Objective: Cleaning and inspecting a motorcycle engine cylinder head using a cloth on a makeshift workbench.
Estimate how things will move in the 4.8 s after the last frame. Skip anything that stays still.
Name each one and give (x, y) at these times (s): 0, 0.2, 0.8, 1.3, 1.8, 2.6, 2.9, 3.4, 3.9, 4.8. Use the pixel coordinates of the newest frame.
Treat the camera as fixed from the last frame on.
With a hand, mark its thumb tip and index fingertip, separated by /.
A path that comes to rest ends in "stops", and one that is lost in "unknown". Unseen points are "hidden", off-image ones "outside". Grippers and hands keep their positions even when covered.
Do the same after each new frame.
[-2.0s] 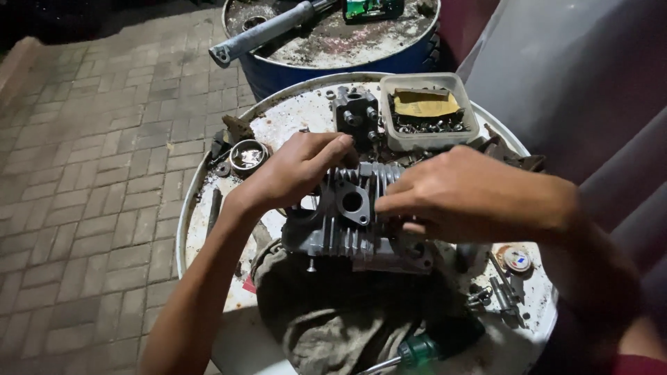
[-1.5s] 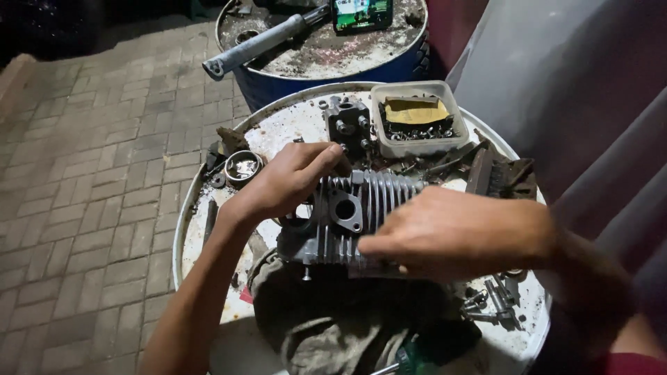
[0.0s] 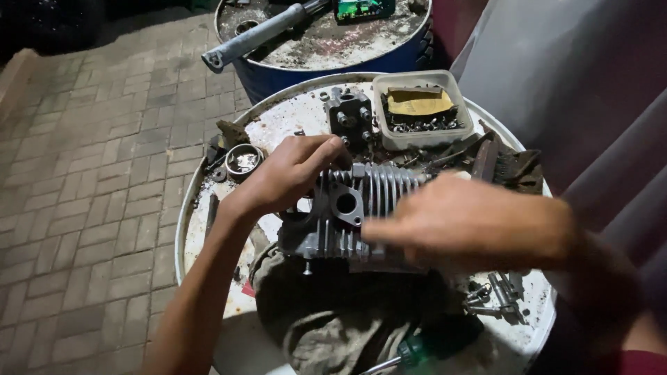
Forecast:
small dark cleaning cloth: (391, 251) (398, 215) (409, 216) (398, 228) (400, 222) (385, 239) (387, 245) (406, 222) (424, 202) (407, 218)
right hand: (413, 241)/(370, 243) (415, 217)/(394, 207) (415, 226)/(401, 221) (409, 234)/(394, 225) (409, 235)/(384, 224) (380, 256)/(394, 246) (386, 251)/(381, 258) (410, 236)/(405, 222) (411, 216)/(397, 213) (411, 222)/(399, 220)

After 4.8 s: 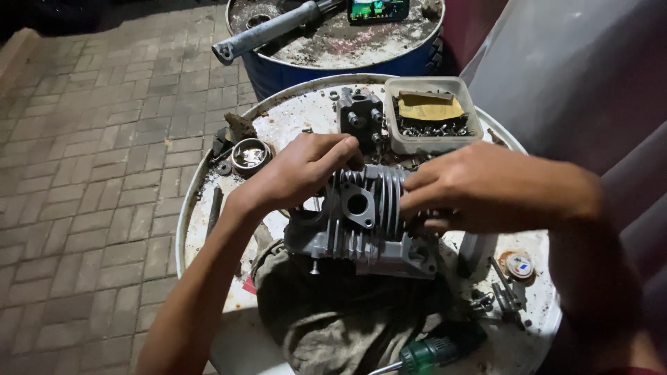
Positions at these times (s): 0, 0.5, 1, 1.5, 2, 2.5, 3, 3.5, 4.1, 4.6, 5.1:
small dark cleaning cloth: (419, 223) (407, 229) (395, 239) (401, 223) (397, 234) (403, 233) (402, 234) (401, 242) (413, 224) (398, 236) (403, 236)
right hand: (422, 227)/(410, 224) (410, 229)/(395, 228) (401, 234)/(378, 232) (413, 228)/(391, 221) (401, 230)/(378, 227) (409, 237)/(394, 228) (410, 236)/(390, 228) (411, 248)/(382, 238) (420, 237)/(391, 224) (407, 250)/(370, 236) (412, 244)/(379, 235)

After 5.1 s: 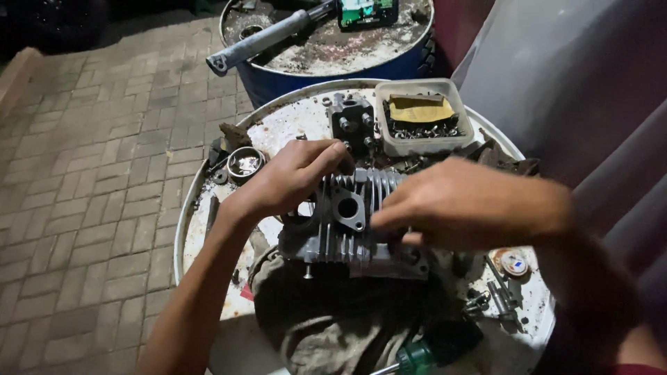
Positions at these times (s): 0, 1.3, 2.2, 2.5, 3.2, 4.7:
small dark cleaning cloth: (394, 236) (404, 224) (380, 250) (391, 237) (391, 240) (409, 233)
right hand: (402, 244)/(370, 236) (409, 243)/(387, 225) (389, 255)/(374, 246) (404, 243)/(376, 231) (408, 246)/(372, 234) (412, 250)/(387, 224)

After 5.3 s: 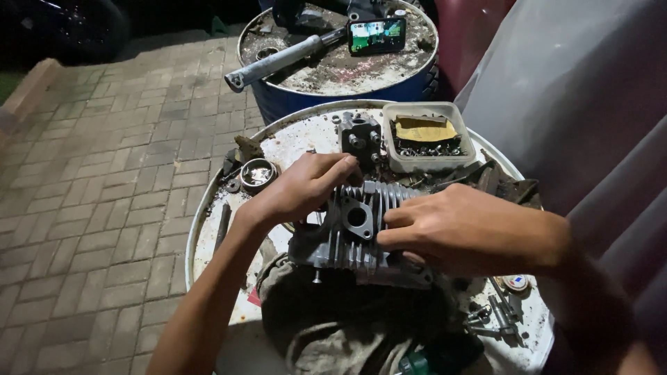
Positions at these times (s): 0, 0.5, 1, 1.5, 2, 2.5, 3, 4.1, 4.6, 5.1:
small dark cleaning cloth: (397, 257) (405, 238) (396, 242) (408, 235) (395, 258) (404, 252) (405, 262) (410, 273) (413, 242) (409, 267)
right hand: (405, 246)/(382, 248) (428, 239)/(393, 229) (412, 239)/(392, 244) (415, 255)/(399, 235) (408, 264)/(376, 254) (408, 238)/(380, 244) (401, 253)/(381, 259) (392, 277)/(381, 274) (406, 251)/(400, 250) (398, 277)/(397, 270)

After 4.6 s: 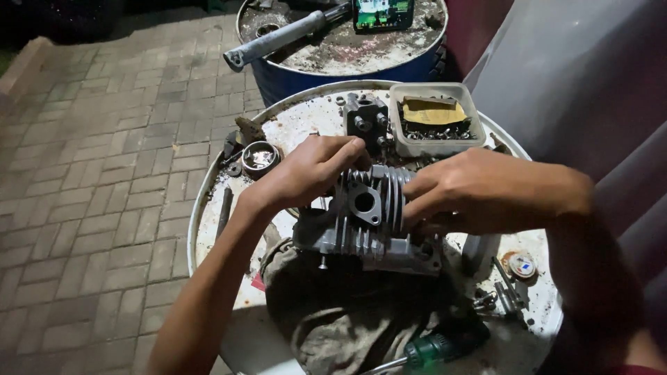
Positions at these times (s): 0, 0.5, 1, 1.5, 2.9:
small dark cleaning cloth: (423, 229) (418, 254) (418, 243) (414, 239) (414, 245)
right hand: (417, 238)/(410, 237) (407, 265)/(405, 257) (407, 246)/(398, 246) (406, 250)/(413, 244) (410, 234)/(388, 241)

